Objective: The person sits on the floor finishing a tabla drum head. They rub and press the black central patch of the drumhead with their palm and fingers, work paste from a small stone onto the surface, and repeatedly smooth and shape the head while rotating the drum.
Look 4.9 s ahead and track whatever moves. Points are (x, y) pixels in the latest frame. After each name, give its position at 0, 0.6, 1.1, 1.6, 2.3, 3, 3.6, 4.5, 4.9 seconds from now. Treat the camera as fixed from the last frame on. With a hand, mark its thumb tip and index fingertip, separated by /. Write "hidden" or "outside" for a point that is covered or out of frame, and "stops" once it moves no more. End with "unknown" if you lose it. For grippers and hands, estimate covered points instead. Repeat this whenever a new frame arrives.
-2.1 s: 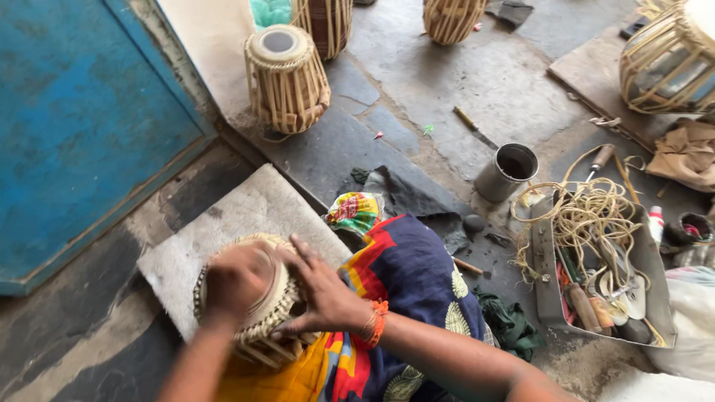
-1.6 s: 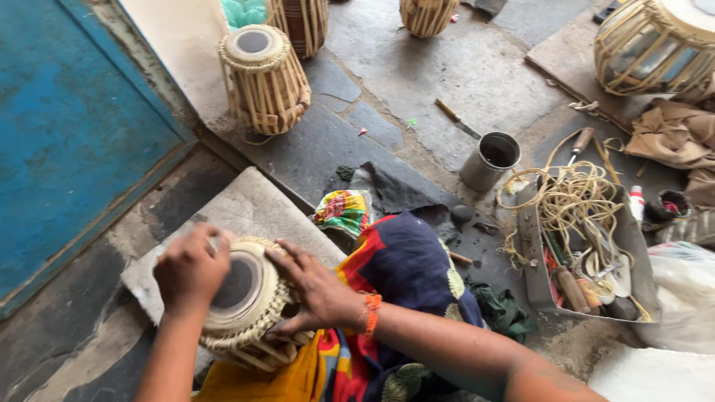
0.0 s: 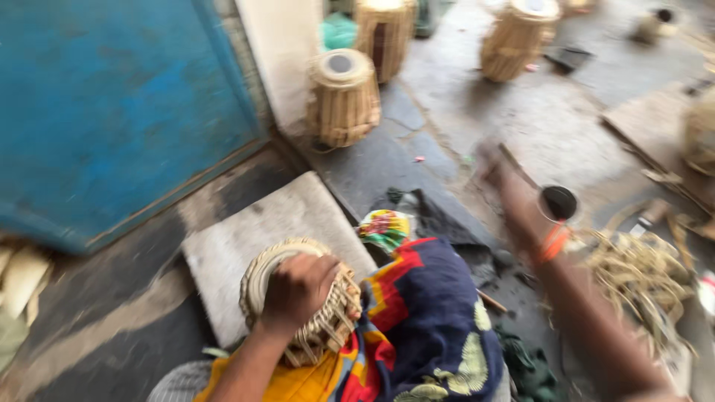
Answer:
left hand: (310, 236)/(302, 248) (310, 241)/(305, 246) (295, 236)/(291, 238) (302, 241)/(303, 247) (300, 241)/(304, 247) (315, 238)/(310, 244) (312, 246)/(313, 247) (314, 243)/(314, 240) (323, 248)/(320, 248)
right hand: (501, 155)/(491, 142) (604, 87)/(657, 49) (314, 331)/(322, 252) (449, 146)/(431, 136) (574, 69)/(520, 56) (526, 111)/(484, 97) (321, 339)/(329, 262) (329, 329)/(332, 260) (328, 329)/(335, 261)

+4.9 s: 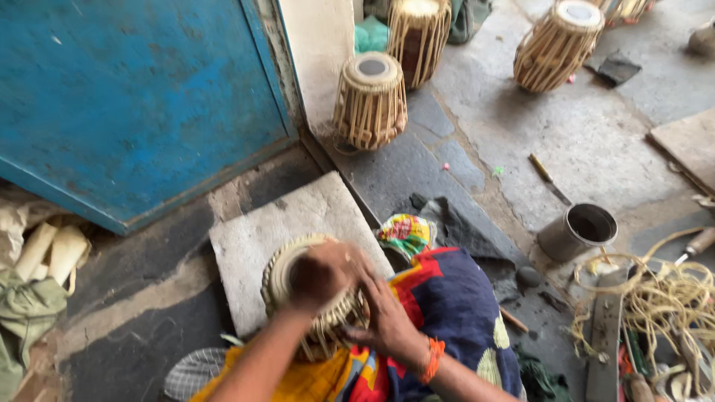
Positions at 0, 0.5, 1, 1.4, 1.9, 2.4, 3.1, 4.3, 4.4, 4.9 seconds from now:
small laced tabla drum: (316, 299) (315, 302) (331, 303) (323, 302) (319, 300) (315, 298) (313, 299) (317, 300) stops
left hand: (343, 248)/(340, 248) (333, 244)/(329, 247) (323, 234)/(325, 243) (335, 238)/(332, 245) (335, 240)/(329, 238) (371, 253)/(355, 248) (332, 250)/(327, 246) (335, 255)/(333, 252) (351, 260)/(344, 260) (330, 241)/(326, 250)
right hand: (342, 329)/(354, 262) (343, 333)/(351, 262) outside/(709, 55) (513, 209)/(500, 169) (338, 332)/(350, 253) (344, 335)/(356, 258) (327, 345)/(343, 264) (455, 307)/(441, 281) (453, 309)/(440, 287) (449, 268)/(406, 278)

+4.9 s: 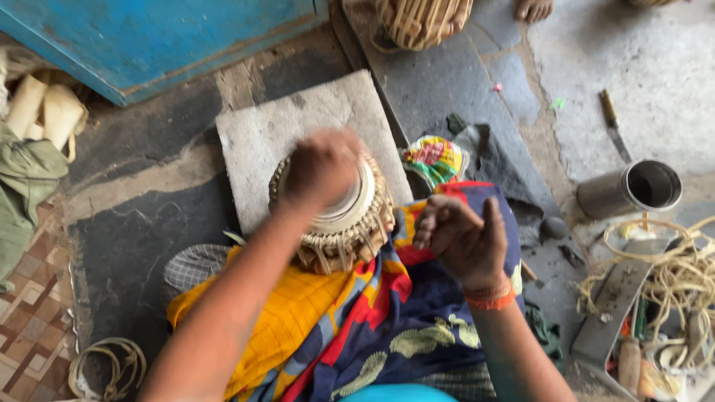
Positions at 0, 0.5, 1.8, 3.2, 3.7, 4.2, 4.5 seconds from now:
small dark polishing stone: hidden hidden hidden hidden (370, 185) (331, 128) hidden
left hand: (355, 147)/(349, 157) (366, 150)/(361, 156) (356, 143)/(348, 143) (349, 144)/(352, 138) (372, 150)/(361, 152) (358, 139)/(355, 144) (363, 135)/(360, 129)
right hand: (489, 202)/(437, 204) (425, 209)/(407, 198) (334, 248)/(377, 172) (343, 251)/(382, 174) (572, 161)/(626, 109) outside (430, 188)/(433, 149)

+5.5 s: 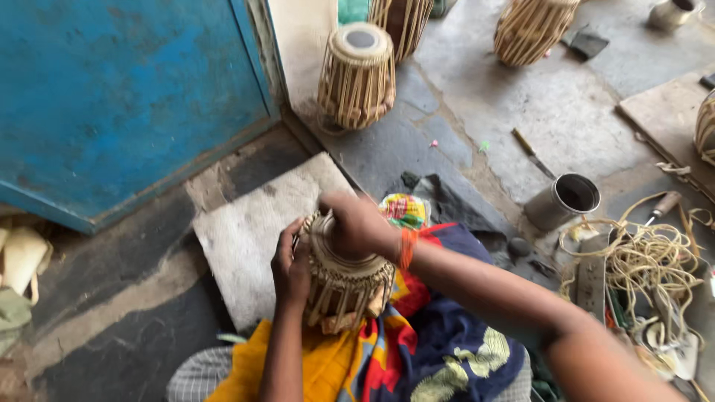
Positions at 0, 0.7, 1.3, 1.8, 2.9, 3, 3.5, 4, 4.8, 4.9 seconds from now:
left hand: (302, 234)/(301, 220) (292, 248)/(292, 231) (262, 279)/(259, 276) (285, 261)/(286, 241) (292, 244)/(300, 227) (293, 247)/(302, 230) (293, 250)/(301, 234) (293, 252)/(300, 235) (288, 253)/(293, 237) (284, 255)/(291, 240)
right hand: (321, 243)/(327, 224) (306, 259)/(302, 244) (298, 273)/(292, 257) (302, 283)/(293, 262) (313, 281)/(301, 257) (318, 298)/(309, 276) (309, 281)/(303, 262) (314, 255)/(309, 241) (298, 300)/(301, 282) (296, 290)/(300, 274)

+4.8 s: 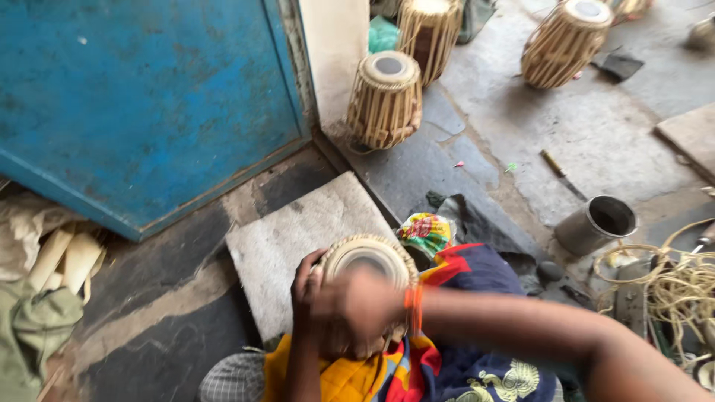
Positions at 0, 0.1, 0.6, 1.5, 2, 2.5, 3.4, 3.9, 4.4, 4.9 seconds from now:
right hand: (326, 314)/(330, 296) (325, 305)/(329, 289) (340, 304)/(330, 284) (336, 299)/(335, 279) (351, 288)/(345, 270) (358, 302)/(346, 279) (359, 311)/(362, 285) (348, 312)/(345, 288) (333, 297)/(334, 273) (328, 315)/(331, 292)

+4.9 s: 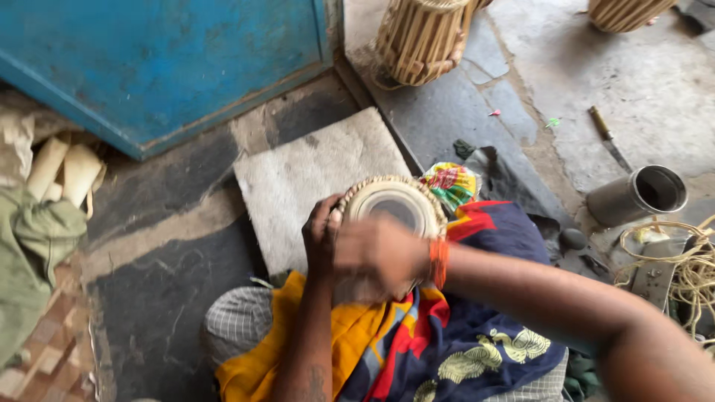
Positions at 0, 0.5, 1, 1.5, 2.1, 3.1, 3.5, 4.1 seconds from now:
small laced tabla drum: (388, 234) (390, 237) (378, 245) (369, 233) (389, 238) (391, 249) (386, 243) (383, 244)
small dark polishing stone: (363, 177) (370, 179) (377, 181) hidden hidden (404, 204) hidden hidden
left hand: (338, 218)/(340, 196) (336, 214)/(340, 199) (331, 212)/(332, 212) (324, 208)/(326, 221) (350, 206)/(355, 190) (347, 210)/(357, 199) (342, 207)/(352, 195) (337, 206)/(349, 193)
right hand: (345, 257)/(350, 235) (363, 266)/(366, 241) (362, 238)/(368, 218) (367, 257)/(374, 235) (370, 265)/(381, 243) (381, 287)/(391, 258) (377, 278)/(382, 252) (365, 262)/(361, 235)

